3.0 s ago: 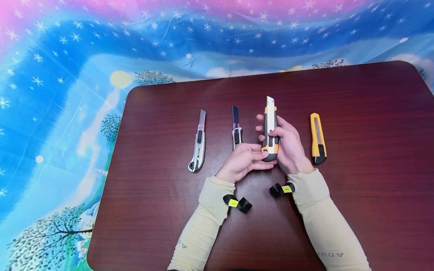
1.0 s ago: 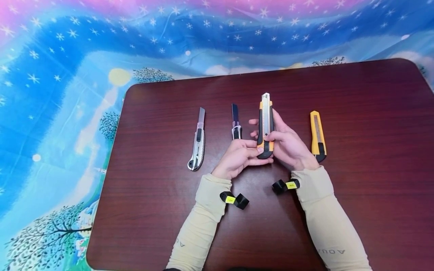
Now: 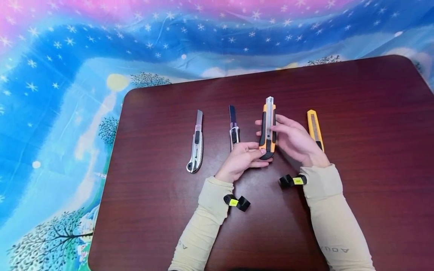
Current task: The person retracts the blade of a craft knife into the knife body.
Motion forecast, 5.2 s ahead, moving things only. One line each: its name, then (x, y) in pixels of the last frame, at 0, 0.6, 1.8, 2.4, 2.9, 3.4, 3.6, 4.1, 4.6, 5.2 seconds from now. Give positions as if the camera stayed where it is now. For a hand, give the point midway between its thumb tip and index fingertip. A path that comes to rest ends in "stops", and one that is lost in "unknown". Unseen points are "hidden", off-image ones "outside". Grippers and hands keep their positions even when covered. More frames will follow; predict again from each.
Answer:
orange and black craft knife: (269, 129) (271, 133) (272, 141) (280, 141) (279, 142) stops
silver craft knife with black grip and pointed end: (235, 137) (235, 137) (235, 137) (235, 137) (235, 137) (235, 137) (235, 137) (235, 137) (226, 146) (226, 140)
left hand: (270, 150) (270, 147) (273, 153) (285, 154) (283, 154) (230, 128) (221, 136) (232, 143) (235, 140) (237, 131)
right hand: (270, 119) (274, 120) (276, 131) (285, 130) (287, 129) (309, 111) (287, 112) (245, 134) (242, 133) (243, 128)

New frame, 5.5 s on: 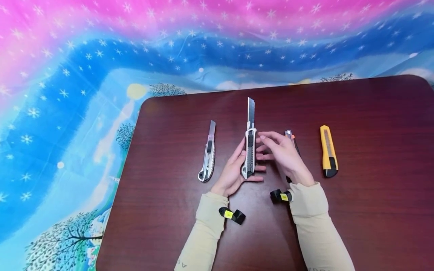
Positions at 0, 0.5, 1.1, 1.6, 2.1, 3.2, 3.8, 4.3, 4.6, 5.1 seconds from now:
silver craft knife with black grip and pointed end: (250, 148) (253, 154) (257, 152) (258, 151) (258, 151) (258, 147) (254, 148) stops
left hand: (249, 144) (257, 155) (263, 167) (262, 168) (262, 167) (260, 164) (258, 164) stops
right hand: (261, 136) (253, 138) (255, 134) (252, 137) (252, 137) (252, 135) (248, 136) (247, 138) stops

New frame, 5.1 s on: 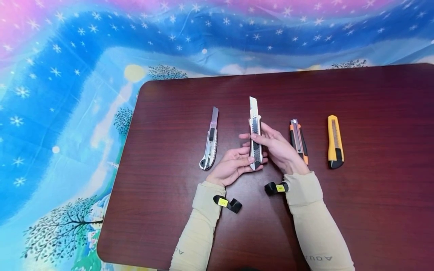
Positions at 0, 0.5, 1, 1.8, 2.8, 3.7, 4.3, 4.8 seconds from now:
silver craft knife with black grip and pointed end: (256, 139) (253, 137) (251, 136) (246, 135) (241, 134) (245, 132) (247, 133) (249, 137)
left hand: (261, 154) (258, 151) (256, 150) (253, 147) (248, 144) (245, 137) (247, 138) (247, 140)

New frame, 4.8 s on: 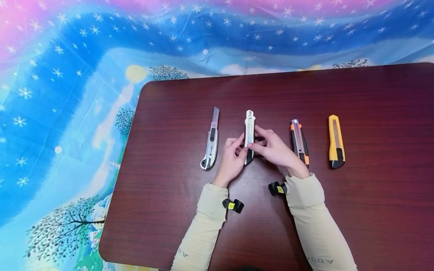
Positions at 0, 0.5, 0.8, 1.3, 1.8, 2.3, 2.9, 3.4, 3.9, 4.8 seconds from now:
silver craft knife with rounded end: (212, 144) (212, 144) (212, 144) (212, 144) (212, 144) (212, 144) (212, 142) (211, 140) (215, 135) (254, 139)
left hand: (248, 140) (247, 143) (247, 142) (247, 142) (246, 142) (229, 134) (203, 138) (212, 141) (217, 134) (260, 153)
right hand: (253, 135) (252, 141) (251, 141) (248, 144) (250, 144) (256, 129) (216, 145) (215, 145) (223, 136) (254, 122)

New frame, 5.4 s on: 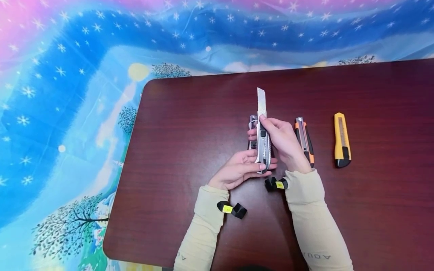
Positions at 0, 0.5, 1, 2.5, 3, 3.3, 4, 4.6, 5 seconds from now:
silver craft knife with rounded end: (263, 141) (258, 142) (257, 143) (256, 142) (255, 142) (255, 142) (253, 142) (250, 142) (249, 142)
left hand: (271, 160) (270, 161) (268, 162) (265, 160) (264, 160) (264, 160) (262, 159) stops
right hand: (258, 120) (255, 125) (254, 125) (251, 125) (250, 125) stops

